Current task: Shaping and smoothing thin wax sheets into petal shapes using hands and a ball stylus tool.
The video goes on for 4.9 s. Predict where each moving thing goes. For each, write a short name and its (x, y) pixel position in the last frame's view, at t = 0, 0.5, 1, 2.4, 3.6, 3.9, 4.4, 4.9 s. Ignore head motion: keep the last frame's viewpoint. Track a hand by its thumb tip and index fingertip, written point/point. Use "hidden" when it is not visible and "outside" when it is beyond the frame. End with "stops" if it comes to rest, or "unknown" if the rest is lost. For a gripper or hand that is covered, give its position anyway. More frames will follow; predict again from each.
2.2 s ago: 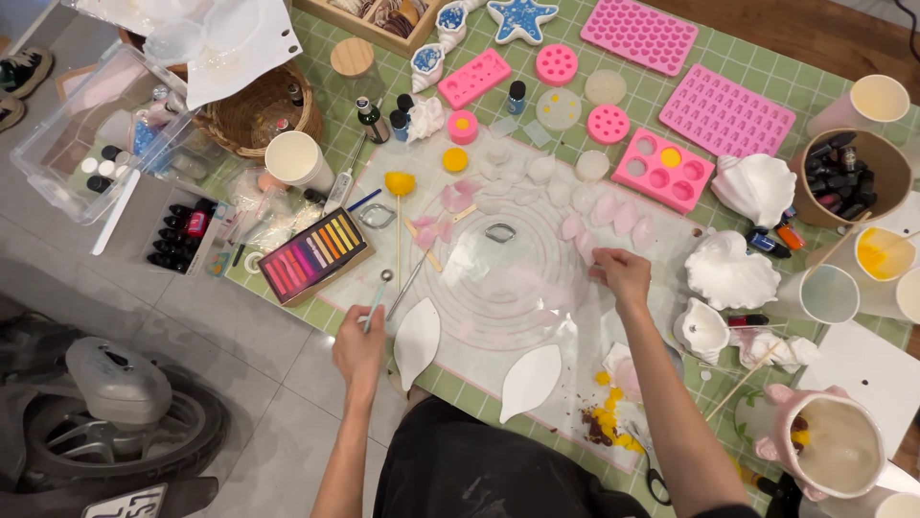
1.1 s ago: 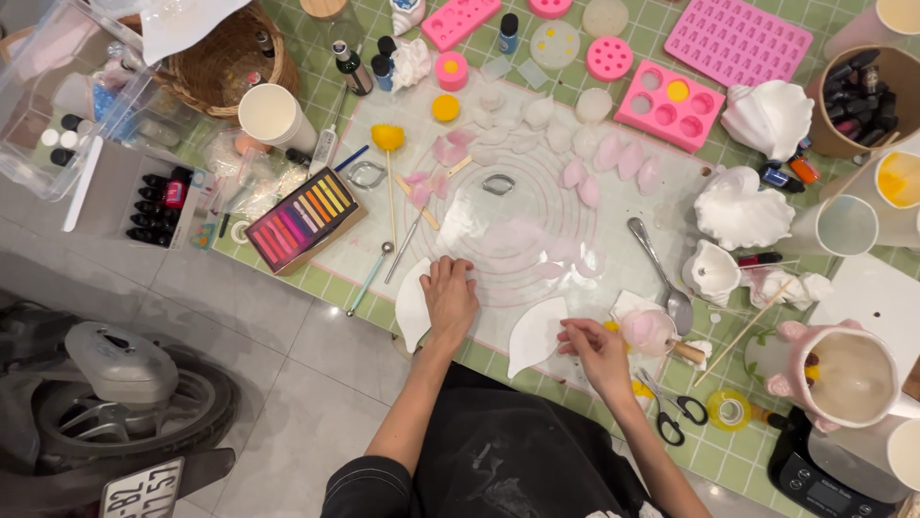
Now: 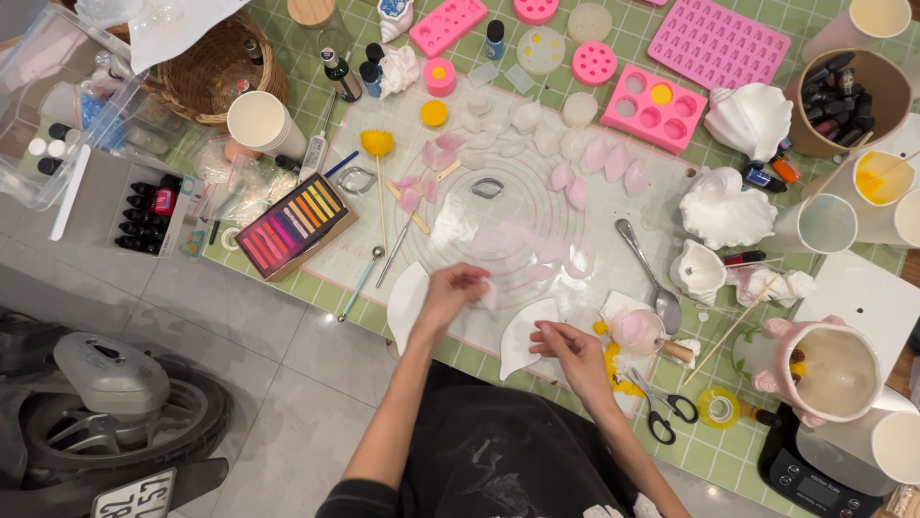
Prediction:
white leaf-shaped veiner mold half: (407, 304) (407, 304) (407, 304) (407, 304) (411, 297) (413, 304) (421, 309) (437, 314)
thin pale pink wax petal: (487, 294) (523, 354) stops
left hand: (484, 288)/(487, 277) (515, 346)/(517, 345) (511, 355)/(504, 358) (506, 365)/(494, 365) (419, 318)/(389, 289) (409, 308)/(399, 287) (418, 310)/(409, 288) (432, 313)/(423, 292)
right hand: (548, 329)/(537, 325) (536, 343)/(532, 338) (519, 344)/(524, 341) (514, 352)/(527, 343) (525, 353)/(529, 348) (530, 351)/(532, 343) (526, 354)/(532, 345) (525, 370)/(525, 344)

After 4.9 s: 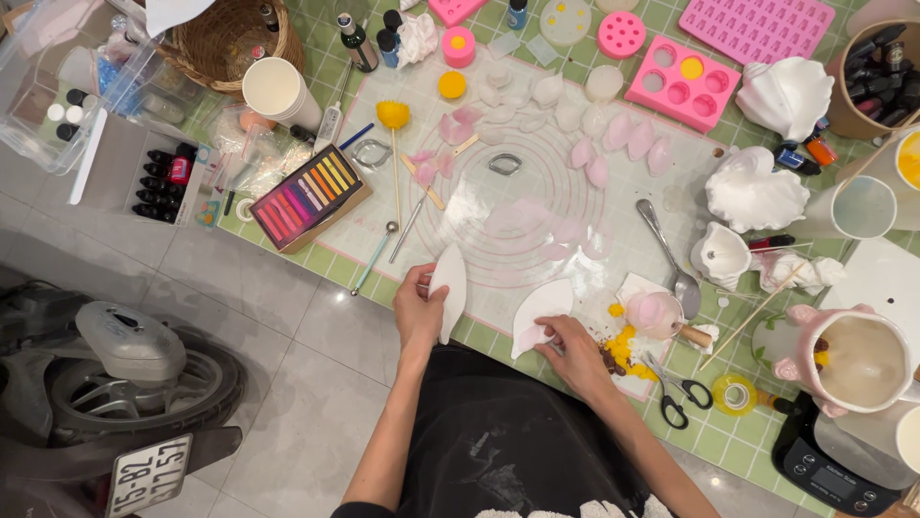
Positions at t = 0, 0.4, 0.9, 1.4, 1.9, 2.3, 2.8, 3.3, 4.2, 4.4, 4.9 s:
white leaf-shaped veiner mold half: (450, 289) (464, 291) (477, 298) (498, 311) (503, 312) (510, 314) (540, 318) (546, 312) stops
left hand: (445, 289)/(436, 267) (460, 290)/(453, 268) (473, 297)/(466, 274) (496, 308)/(492, 286) (501, 311)/(496, 288) (507, 313)/(504, 290) (535, 320)/(530, 297) (538, 316)/(533, 294) (525, 339)/(516, 335) stops
right hand: (538, 348)/(539, 322) (536, 347)/(538, 323) (531, 348)/(539, 323) (528, 349)/(537, 324) (527, 350)/(544, 326) (531, 349)/(547, 325) (557, 326)/(565, 316) (562, 321)/(570, 313) (543, 338)/(560, 339) (539, 338)/(557, 335) (543, 333)/(556, 321)

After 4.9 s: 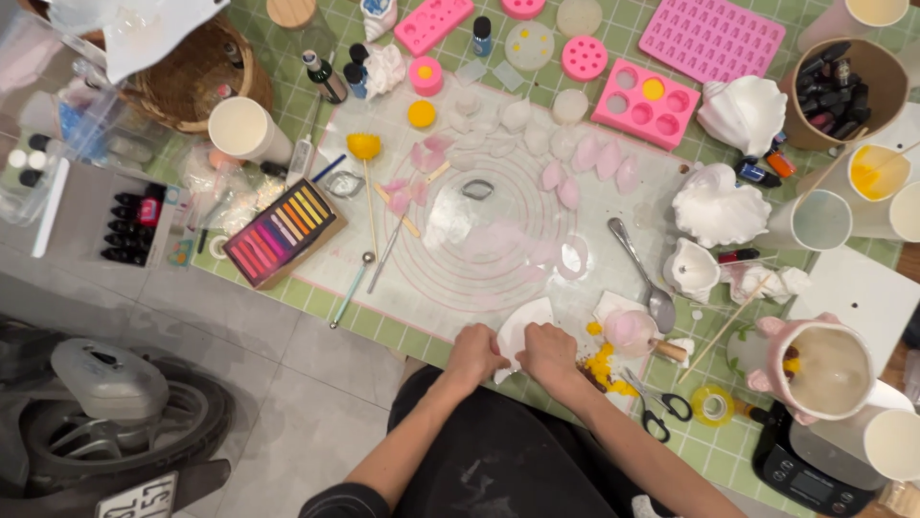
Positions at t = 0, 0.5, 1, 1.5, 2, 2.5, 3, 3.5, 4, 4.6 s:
left hand: (508, 363)/(493, 360) (511, 366)/(494, 367) (505, 372)/(486, 374) (500, 371)/(485, 376) (504, 371)/(490, 378) (503, 378)/(492, 386) (505, 378)/(491, 386) (496, 363)/(483, 374) (501, 366)/(486, 378) (505, 355)/(494, 371)

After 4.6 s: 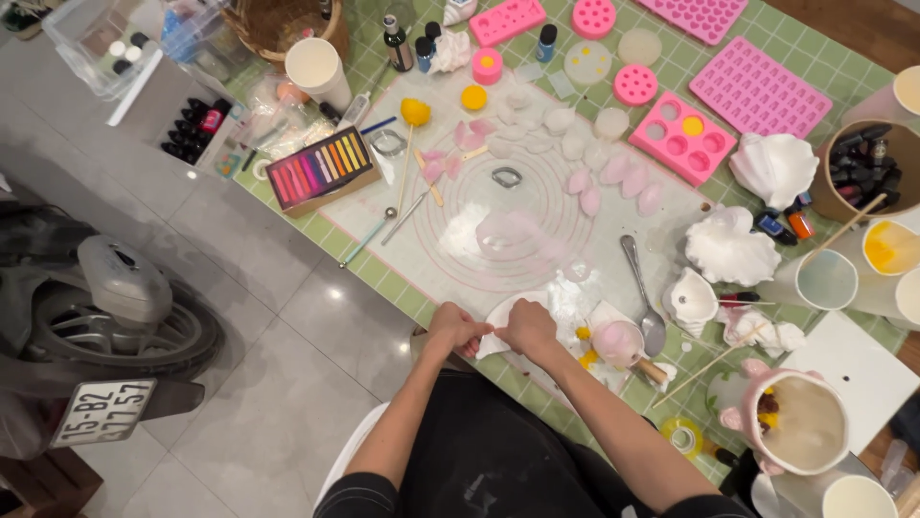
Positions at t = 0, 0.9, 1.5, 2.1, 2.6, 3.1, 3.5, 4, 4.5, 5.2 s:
white leaf-shaped veiner mold half: (507, 317) (505, 314) (501, 318) (502, 316) (502, 308) (503, 310) (498, 311) (466, 276) (416, 269) (416, 269)
left hand: (490, 325)/(475, 338) (486, 330)/(471, 342) (483, 335)/(471, 347) (483, 337)/(468, 350) (481, 338)/(464, 349) (479, 346)/(464, 355) (494, 354)/(478, 319) (447, 304)/(449, 298) (443, 315)/(444, 300) (474, 340)/(474, 318)
right hand: (497, 333)/(515, 333) (496, 332)/(511, 326) (501, 328)/(515, 333) (500, 325)/(519, 330) (498, 329)/(518, 326) (499, 329)/(518, 327) (496, 331)/(510, 328) (538, 335)/(534, 329) (519, 332)/(524, 321) (519, 336)/(531, 329)

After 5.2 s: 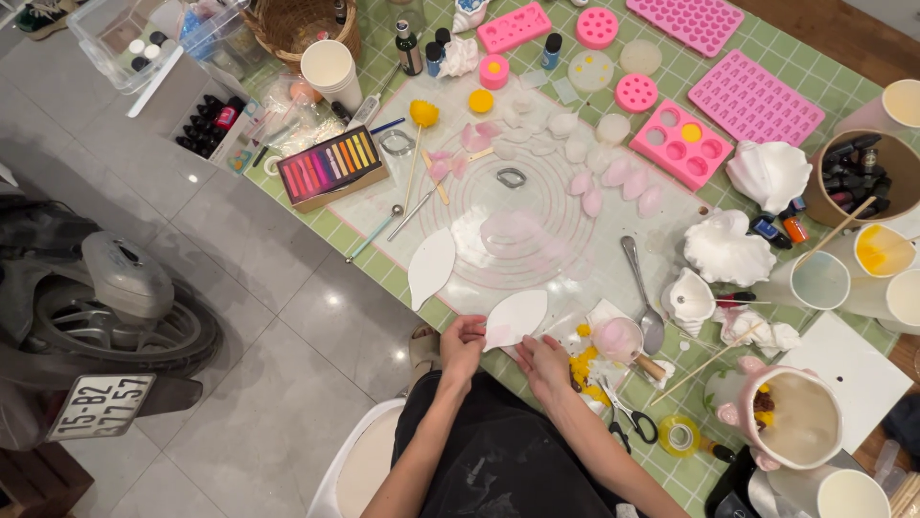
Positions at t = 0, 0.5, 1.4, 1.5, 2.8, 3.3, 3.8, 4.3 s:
teal ball stylus tool: (374, 235) (374, 235) (374, 235) (374, 235) (505, 310) (519, 329) (520, 323) (521, 312)
white leaf-shaped veiner mold half: (516, 318) (526, 316) (527, 325) (521, 347) stops
thin pale pink wax petal: (502, 334) (509, 333) (482, 327) (499, 312) (537, 296) (548, 305) (555, 309) (558, 312)
left hand: (483, 341)/(484, 319) (494, 345)/(499, 327) (480, 312)/(487, 319) (492, 309)/(498, 314) (489, 317)/(483, 311) (502, 337)/(494, 329) (506, 330)/(499, 324) (502, 323)/(498, 342)
right hand: (527, 339)/(539, 333) (525, 338)/(522, 331) (543, 331)/(546, 319) (544, 304)/(527, 283) (572, 244)/(495, 248) (604, 253)/(510, 251) (616, 258)/(517, 257) (608, 262)/(523, 263)

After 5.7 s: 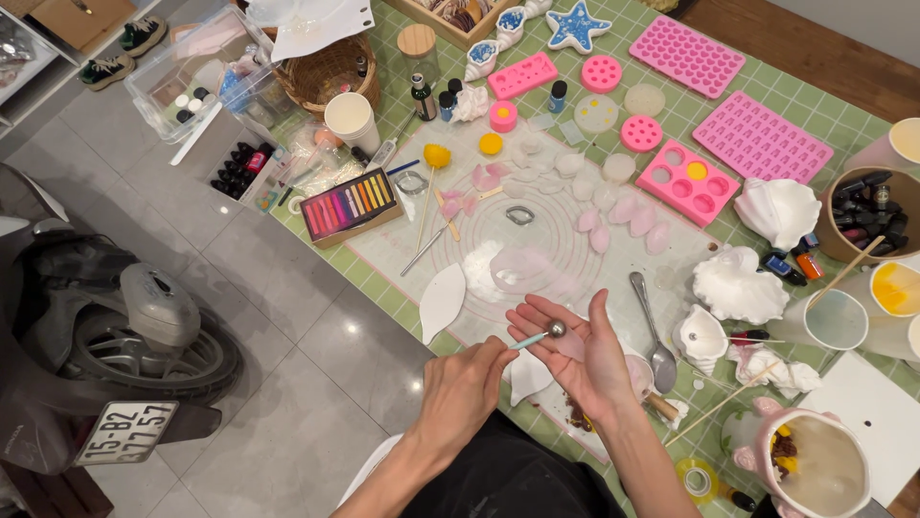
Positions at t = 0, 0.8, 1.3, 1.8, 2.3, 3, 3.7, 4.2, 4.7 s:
teal ball stylus tool: (523, 342) (534, 347) (534, 350) (536, 352) (536, 349) (504, 322) (489, 325) (484, 339) (481, 340)
thin pale pink wax petal: (569, 342) (562, 333) (564, 334) (565, 343) (563, 337) (540, 345) (539, 349) (542, 360) (541, 361)
left hand: (512, 353)/(498, 358) (523, 351)/(512, 353) (528, 353)/(506, 363) (530, 359)/(510, 375) (533, 358)/(512, 376) (525, 335)/(525, 326) (508, 332)/(517, 320) (514, 347)/(519, 338) (510, 351)/(519, 338)
right hand: (608, 286)/(527, 298) (609, 284)/(523, 290) (614, 290)/(532, 291) (619, 297)/(535, 293) (619, 300)/(538, 287) (540, 355)/(522, 293) (550, 348)/(520, 338) (554, 355)/(523, 352) (562, 344)/(514, 346)

